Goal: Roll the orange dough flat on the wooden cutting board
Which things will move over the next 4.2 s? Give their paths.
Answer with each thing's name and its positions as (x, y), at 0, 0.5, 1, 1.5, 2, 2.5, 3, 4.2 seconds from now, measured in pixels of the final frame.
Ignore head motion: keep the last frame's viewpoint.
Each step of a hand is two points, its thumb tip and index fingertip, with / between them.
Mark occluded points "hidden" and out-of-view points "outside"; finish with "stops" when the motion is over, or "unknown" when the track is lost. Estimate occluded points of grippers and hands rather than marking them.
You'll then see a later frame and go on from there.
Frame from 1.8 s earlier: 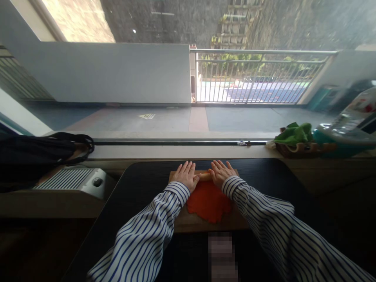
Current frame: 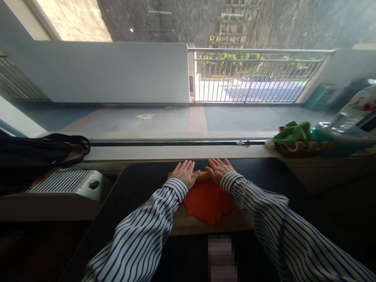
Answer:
wooden rolling pin: (203, 175) (202, 173) (203, 181) (204, 184) (198, 185) (203, 187) (205, 189) (197, 198)
left hand: (199, 171)/(194, 162) (199, 166)/(195, 161) (202, 183)/(196, 171) (194, 193)/(194, 178) (182, 192)/(184, 183) (182, 196)/(179, 180) (180, 188)/(179, 176) (165, 177)/(164, 180)
right hand: (206, 168)/(209, 160) (205, 163)/(206, 160) (209, 176)/(210, 166) (216, 189)/(213, 176) (218, 188)/(212, 179) (225, 190)/(219, 181) (223, 197)/(219, 188) (216, 205)/(206, 196)

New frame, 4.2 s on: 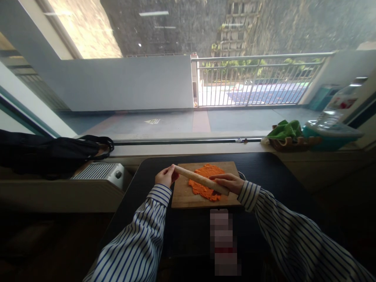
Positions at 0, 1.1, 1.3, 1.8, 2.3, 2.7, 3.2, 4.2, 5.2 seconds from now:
wooden rolling pin: (201, 179) (234, 169) (244, 173) (240, 177) (235, 170) (237, 172) (244, 177) (233, 173) (250, 190)
left hand: (175, 165)/(175, 167) (186, 166)/(188, 166) (189, 175)/(189, 173) stops
right hand: (215, 180)/(208, 179) (222, 191)/(225, 180) (225, 195)/(228, 186) (219, 201)/(221, 193) (216, 197)/(222, 187) (216, 198)/(222, 188) (215, 201)/(220, 192) (208, 197)/(217, 189) (212, 199)/(215, 192)

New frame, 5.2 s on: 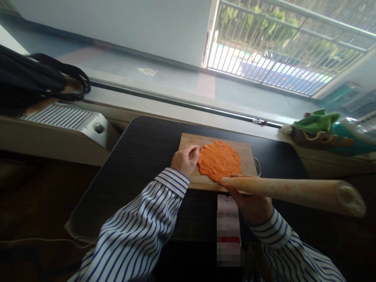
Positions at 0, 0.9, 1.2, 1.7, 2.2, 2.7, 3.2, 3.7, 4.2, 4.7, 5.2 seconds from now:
wooden rolling pin: (289, 190) (279, 189) (272, 166) (293, 168) (298, 200) (296, 196) (303, 206) (307, 200) (290, 194) (273, 164) (236, 183)
left hand: (198, 151)/(200, 149) (197, 151)/(200, 149) (197, 151)/(200, 149) (198, 151)/(199, 148) (199, 151)/(200, 148) (199, 152)/(201, 150) (199, 152)/(201, 150) (199, 152)/(201, 150) (198, 152)/(200, 150) (201, 149)/(198, 144) (238, 191)/(232, 171)
right hand: (226, 186)/(231, 179) (223, 184)/(228, 178) (225, 180)/(234, 173) (249, 184)/(254, 175) (239, 189)/(248, 179) (236, 185)/(239, 179) (240, 187)/(247, 180) (240, 185)/(244, 178) (234, 185)/(239, 180) (264, 182)/(267, 174) (260, 177)/(253, 172)

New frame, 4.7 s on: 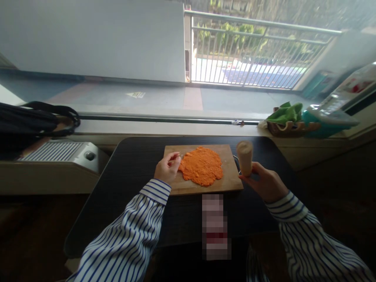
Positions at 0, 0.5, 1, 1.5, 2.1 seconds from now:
wooden rolling pin: (245, 159) (214, 183) (217, 182) (219, 182) (221, 179)
left hand: (181, 157)/(179, 154) (212, 189)/(209, 172) (211, 198)/(208, 190) (216, 195)/(212, 189) (222, 187)/(215, 171)
right hand: (240, 176)/(242, 169) (237, 173)/(231, 170) (235, 171)/(225, 168) (236, 171)/(225, 165) (225, 162)/(219, 152)

